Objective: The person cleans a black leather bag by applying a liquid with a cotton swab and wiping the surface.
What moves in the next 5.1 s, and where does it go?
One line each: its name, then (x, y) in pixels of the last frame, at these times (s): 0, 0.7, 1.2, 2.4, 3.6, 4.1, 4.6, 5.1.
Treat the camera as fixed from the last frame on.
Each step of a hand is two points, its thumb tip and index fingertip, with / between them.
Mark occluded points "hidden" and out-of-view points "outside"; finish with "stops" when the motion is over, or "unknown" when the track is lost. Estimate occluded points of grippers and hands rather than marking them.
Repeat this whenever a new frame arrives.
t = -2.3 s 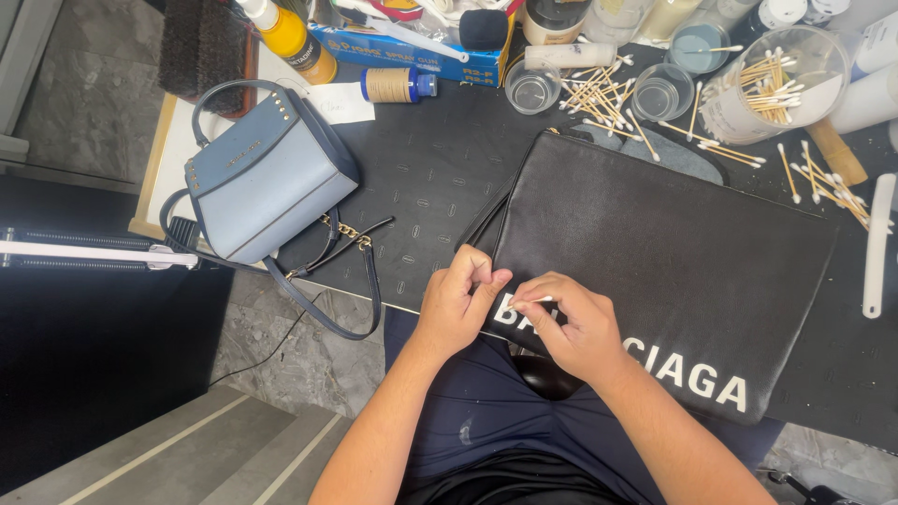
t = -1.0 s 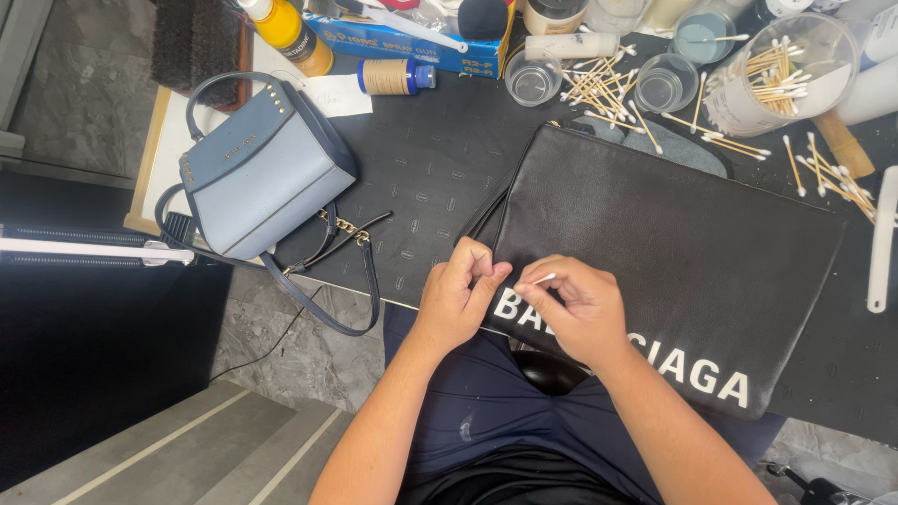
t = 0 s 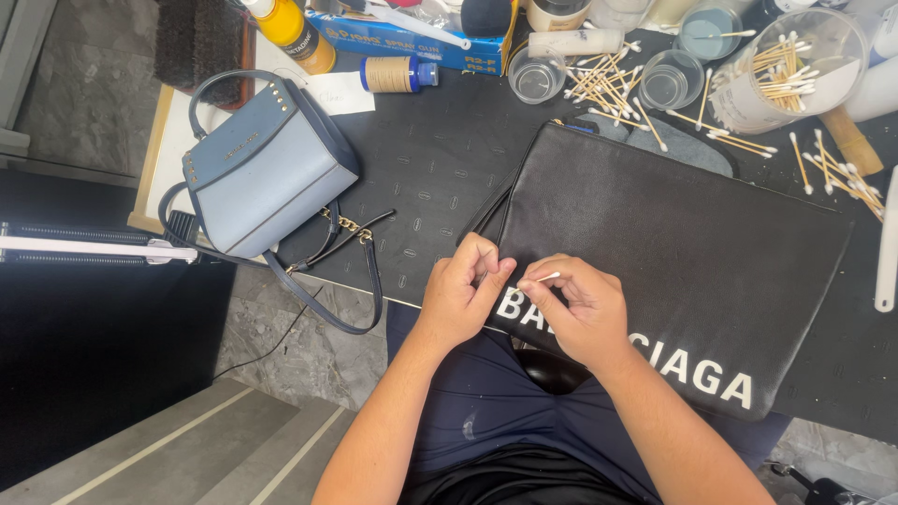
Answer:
wooden cotton swab: (537, 282) (524, 299) stops
left hand: (512, 263)/(488, 270) (512, 263)/(490, 268) (511, 262)/(491, 268) (507, 256)/(490, 259) (502, 268)/(478, 281) (498, 267)/(474, 283) (500, 265)/(476, 280) (500, 265)/(477, 276)
right hand: (524, 290)/(525, 282) (517, 296)/(523, 292) stops

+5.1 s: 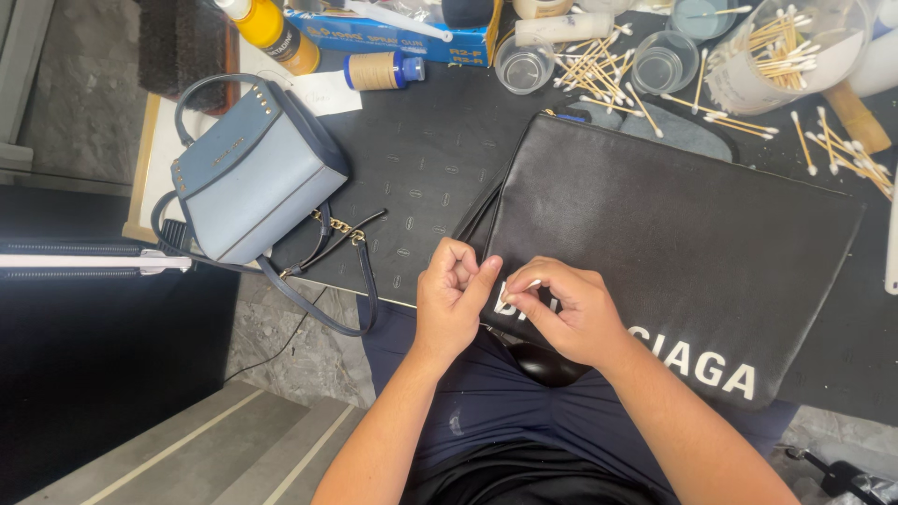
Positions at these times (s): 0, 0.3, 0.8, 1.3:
wooden cotton swab: (522, 290) (522, 289) (583, 241) (565, 176)
left hand: (494, 260)/(472, 273) (494, 260)/(472, 272) (507, 300)/(489, 234) (490, 263)/(480, 228)
right hand: (514, 295)/(515, 292) (515, 294)/(517, 289) (578, 246)/(580, 207) (556, 181)/(556, 169)

